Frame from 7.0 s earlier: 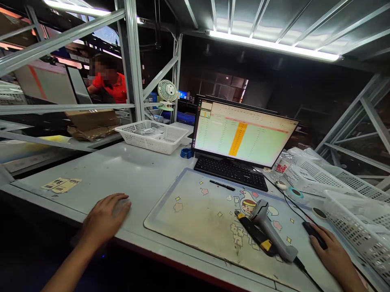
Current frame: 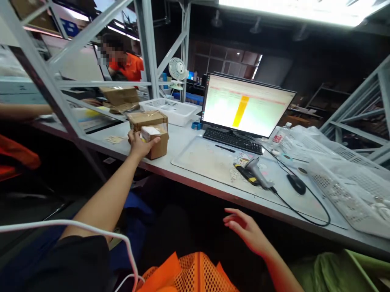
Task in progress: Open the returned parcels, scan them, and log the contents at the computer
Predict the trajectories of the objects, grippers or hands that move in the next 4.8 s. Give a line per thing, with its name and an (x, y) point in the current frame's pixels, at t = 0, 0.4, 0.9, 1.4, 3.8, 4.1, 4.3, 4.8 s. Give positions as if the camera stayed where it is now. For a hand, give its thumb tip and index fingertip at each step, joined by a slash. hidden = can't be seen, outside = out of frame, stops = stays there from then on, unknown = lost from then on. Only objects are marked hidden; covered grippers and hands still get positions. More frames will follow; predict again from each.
grey barcode scanner: (258, 174) (253, 165) (254, 163) (261, 144) hidden (263, 141) stops
small cardboard box: (155, 141) (207, 148) (223, 161) (224, 162) (215, 163) stops
left hand: (163, 135)/(146, 131) (208, 154)/(196, 133) (225, 162)/(225, 150) (224, 165)/(222, 153) (206, 164)/(201, 148) (205, 155)/(204, 149) (207, 155)/(204, 150) (206, 150)/(203, 144)
right hand: (228, 223)/(224, 216) (256, 171)/(261, 165) (253, 170)/(256, 166) (263, 148)/(265, 160) unknown

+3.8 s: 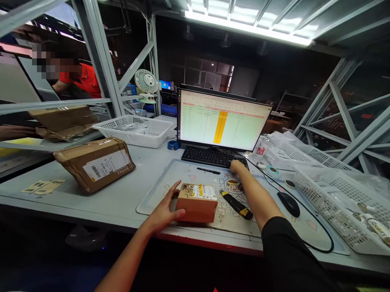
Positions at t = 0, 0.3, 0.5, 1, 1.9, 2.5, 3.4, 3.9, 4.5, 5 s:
yellow and black utility knife: (236, 204) (236, 204) (236, 204) (236, 204) (227, 193) (226, 192) (241, 198) (239, 202) (239, 190) (238, 189)
small cardboard box: (197, 203) (194, 203) (193, 204) (195, 199) (199, 191) (198, 193) (204, 202) (208, 202) (207, 202) (201, 205)
left hand: (185, 210)/(179, 182) (182, 200)/(183, 184) (184, 199)/(183, 185) (183, 191)/(181, 178) (196, 201)/(190, 179) (197, 204)/(189, 180) (199, 211)/(191, 176) (203, 219)/(196, 189) (202, 216)/(196, 187) (196, 221)/(193, 190)

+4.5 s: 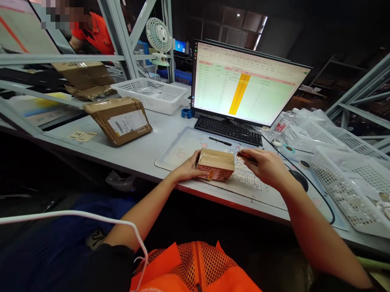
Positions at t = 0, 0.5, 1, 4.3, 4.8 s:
yellow and black utility knife: (249, 158) (248, 157) (236, 170) (246, 173) (246, 173)
small cardboard box: (216, 165) (210, 167) (199, 157) hidden hidden
left hand: (210, 175)/(206, 152) (205, 178)/(203, 153) (200, 167)/(199, 153) unknown
right hand: (243, 161)/(236, 153) (224, 161)/(220, 161) (231, 170)/(231, 168) unknown

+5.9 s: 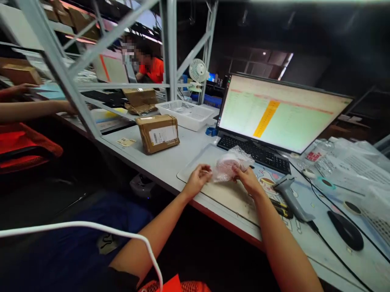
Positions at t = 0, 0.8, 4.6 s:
grey barcode scanner: (291, 199) (291, 199) (289, 186)
round white-lidded container: (229, 167) (212, 177) (241, 177)
left hand: (213, 173)/(209, 169) (206, 179)/(204, 167) (242, 179)/(233, 170)
right hand: (231, 166)/(230, 169) (221, 183)/(221, 182) (285, 194)/(289, 198)

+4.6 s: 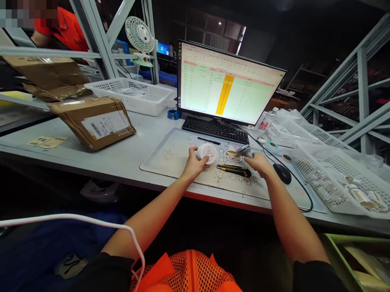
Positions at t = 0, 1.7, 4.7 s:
round white-lidded container: (207, 153) (172, 157) hidden
left hand: (208, 156)/(199, 149) (174, 156)/(168, 150) unknown
right hand: (244, 159)/(247, 162) (200, 139)/(201, 135) (174, 153)/(186, 160)

